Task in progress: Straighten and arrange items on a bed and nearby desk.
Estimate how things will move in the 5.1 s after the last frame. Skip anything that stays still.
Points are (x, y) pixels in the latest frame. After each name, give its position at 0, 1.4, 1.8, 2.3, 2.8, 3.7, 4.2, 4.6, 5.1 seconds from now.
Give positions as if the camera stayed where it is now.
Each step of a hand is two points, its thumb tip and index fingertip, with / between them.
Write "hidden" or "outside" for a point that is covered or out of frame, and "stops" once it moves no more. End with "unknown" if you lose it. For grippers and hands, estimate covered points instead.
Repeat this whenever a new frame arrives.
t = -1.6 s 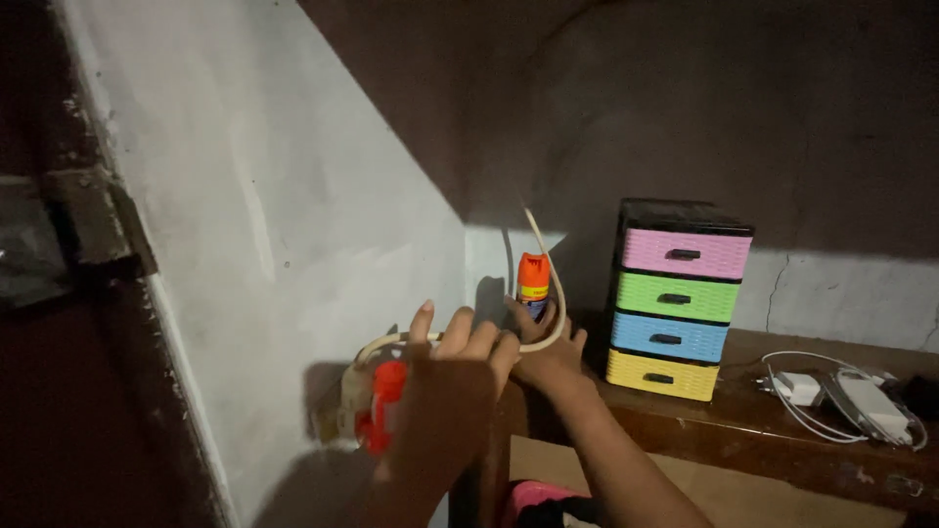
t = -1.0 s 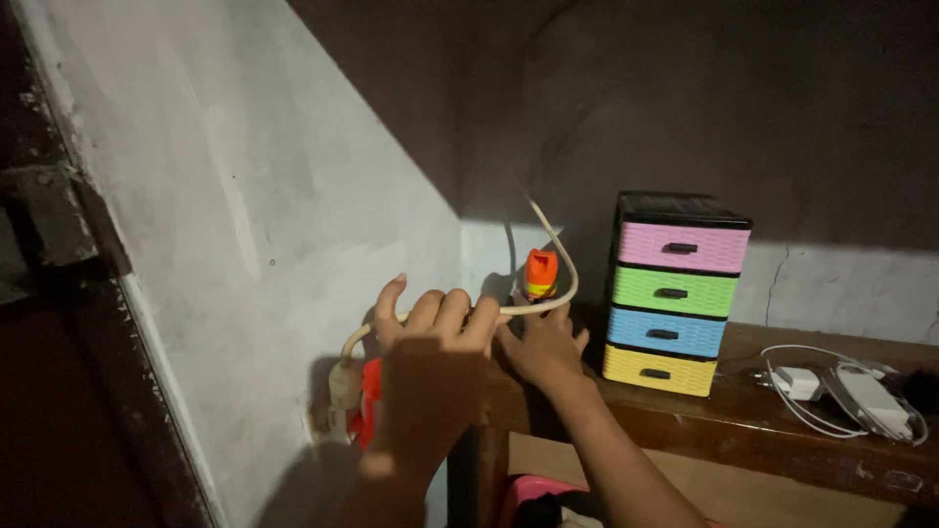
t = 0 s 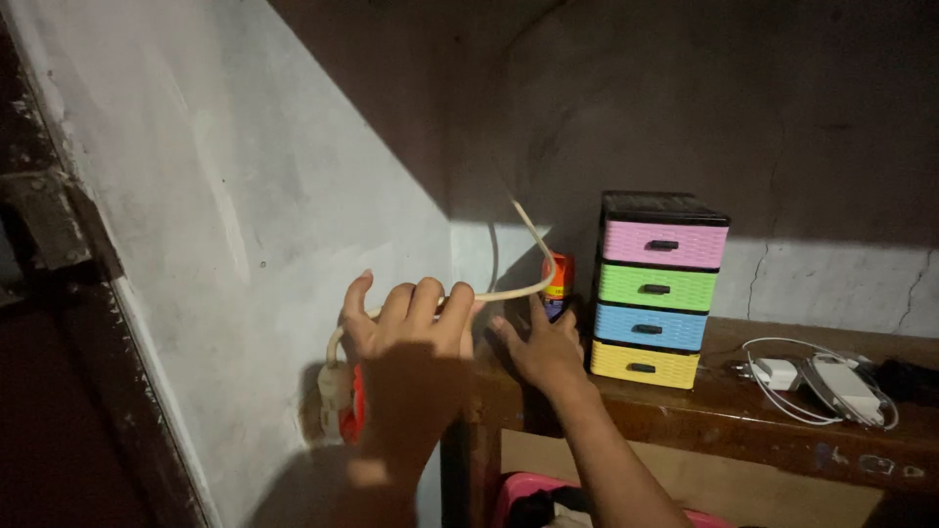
thick cream power cable: (484, 298) (465, 323) (455, 318) (464, 325) (473, 337) (467, 343) stops
left hand: (472, 304)/(463, 299) (462, 351)/(456, 337) (458, 345)/(451, 339) (462, 351)/(453, 343) (466, 346)/(461, 339) (571, 383)/(564, 333) (616, 394)/(570, 329) (614, 395)/(579, 333) (628, 395)/(588, 335)
right hand: (494, 322)/(535, 294) (475, 356)/(480, 317) (473, 352)/(464, 315) (480, 360)/(472, 319) (489, 397)/(491, 324) (631, 358)/(671, 330) (688, 342)/(698, 317) (670, 350)/(698, 318) (671, 355)/(698, 321)

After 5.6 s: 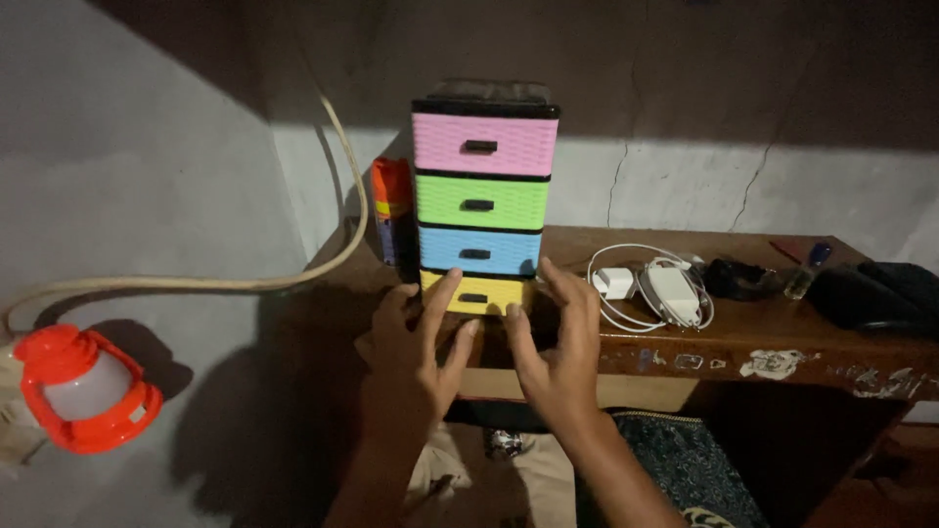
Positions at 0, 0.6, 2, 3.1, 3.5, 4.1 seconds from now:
left hand: (474, 328)/(453, 272) (474, 331)/(460, 279) outside/(597, 515) outside outside outside
right hand: (518, 309)/(548, 263) (533, 417)/(537, 385) outside outside outside outside

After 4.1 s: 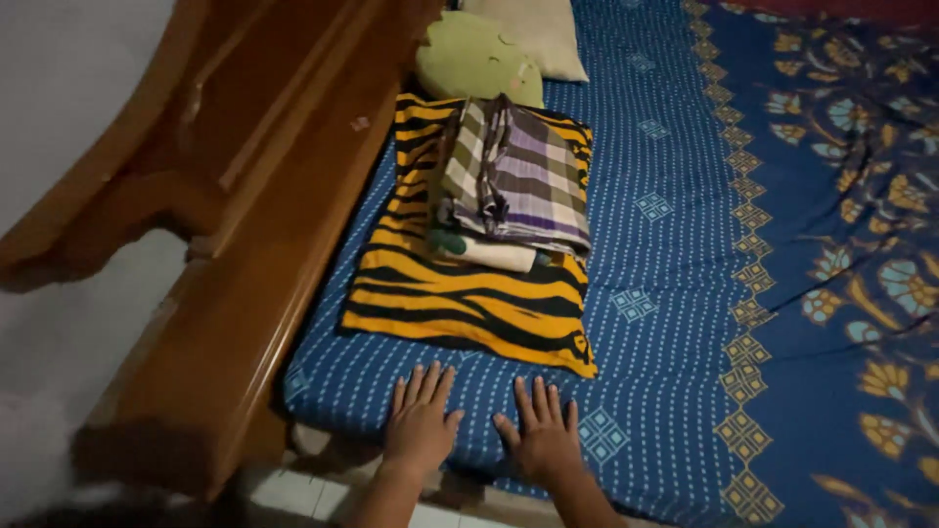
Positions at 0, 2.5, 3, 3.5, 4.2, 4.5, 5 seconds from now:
right hand: (498, 419)/(522, 379) (462, 184)/(484, 145) (484, 174)/(487, 138) (507, 144)/(518, 121) (558, 252)/(564, 229) (560, 288)/(574, 262) (560, 294)/(580, 280)

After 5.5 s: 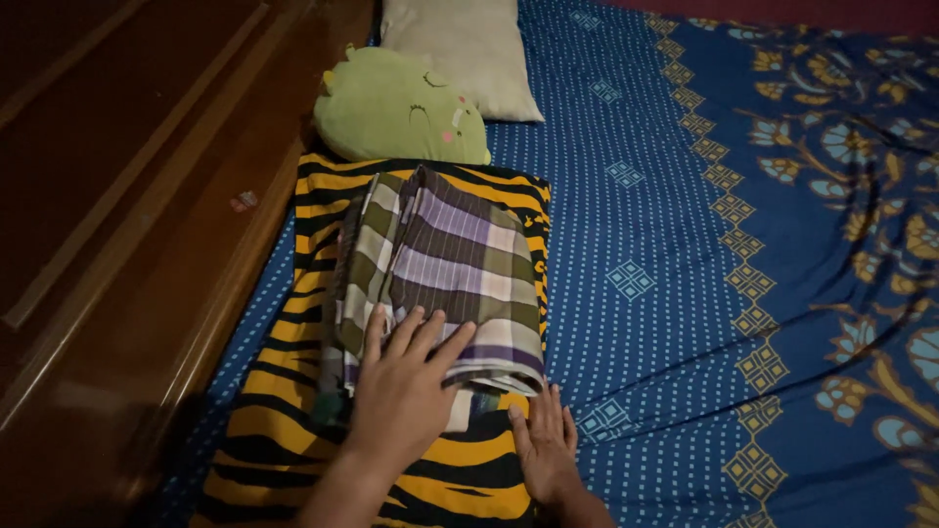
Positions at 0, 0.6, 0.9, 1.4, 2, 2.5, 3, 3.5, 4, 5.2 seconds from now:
folded purple and green plaid cloth: (443, 282) (443, 282) (443, 282) (428, 278) (447, 289) (446, 295) (493, 298) (624, 364) (616, 369) (471, 358)
tiger-striped pillow: (393, 349) (393, 349) (393, 349) (393, 349) (393, 349) (393, 349) (393, 349) (393, 349) (393, 349) (296, 280)
folded pink, white and green blanket: (455, 411) (455, 411) (455, 411) (455, 411) (455, 411) (455, 411) (455, 411) (455, 411) (455, 411) (337, 177)
left hand: (461, 382)/(467, 323) (422, 343)/(357, 276) (414, 342)/(350, 281) (390, 336)/(330, 281) (405, 336)/(332, 283) (406, 338)/(333, 286) (377, 337)/(365, 314) (402, 368)/(391, 328) (473, 441)/(478, 421) (148, 320)/(164, 299)
right hand: (514, 410)/(540, 388) (525, 427)/(530, 396) (555, 354)/(540, 368) (426, 347)/(445, 299) (497, 320)/(512, 308) (478, 310)/(492, 300) (544, 301)/(561, 272) (664, 376)/(675, 359) (655, 378)/(648, 393) (503, 372)/(499, 365)

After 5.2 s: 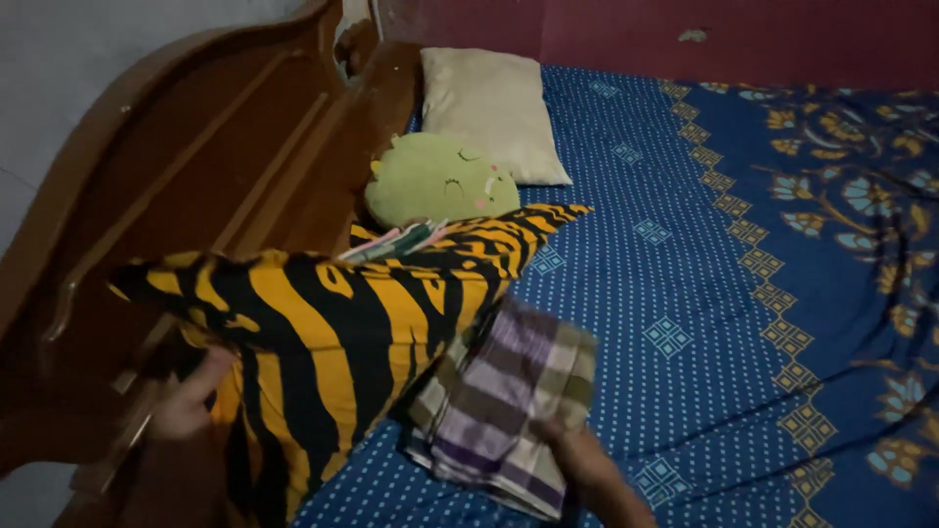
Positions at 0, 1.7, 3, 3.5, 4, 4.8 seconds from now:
tiger-striped pillow: (345, 330) (460, 377) (458, 363) stops
folded pink, white and green blanket: (393, 242) (457, 382) stops
left hand: (227, 371)/(238, 351) (496, 475)/(482, 421) (530, 422)/(521, 355) (522, 422)/(516, 354) (505, 379)/(505, 346) (508, 261)/(482, 226)
right hand: (541, 418)/(535, 411) (584, 315)/(603, 308) (539, 389)/(555, 357) (557, 391)/(555, 368) (572, 391)/(573, 365) (575, 389)/(605, 358)

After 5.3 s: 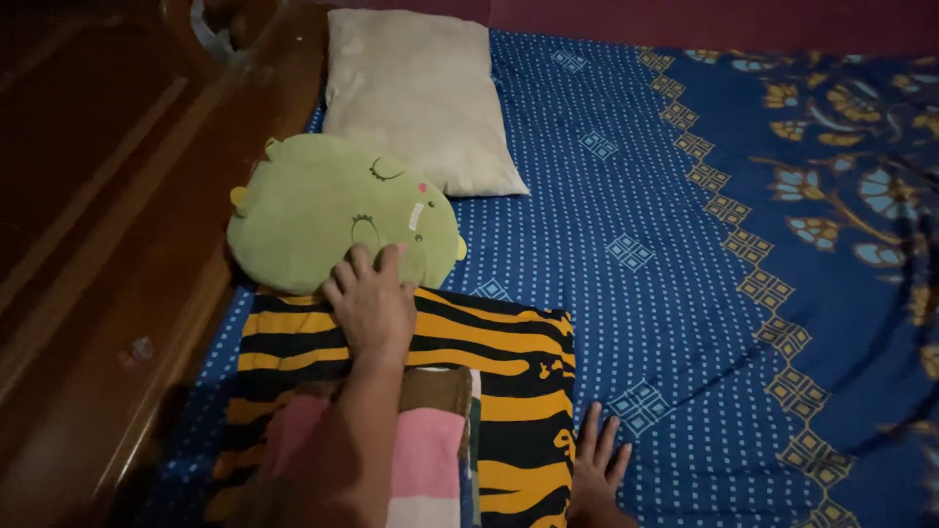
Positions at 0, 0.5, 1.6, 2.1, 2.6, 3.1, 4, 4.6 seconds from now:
green plush cushion: (345, 216) (344, 221) (385, 222) (365, 219) stops
left hand: (409, 287)/(394, 248) (423, 261)/(417, 251) (479, 286)/(481, 275) outside/(452, 449) outside/(457, 444) outside/(464, 449) outside outside
right hand: (527, 466)/(562, 417) (548, 506)/(579, 474) (534, 459)/(565, 414) (505, 472)/(540, 413) (539, 508)/(555, 457) outside outside outside

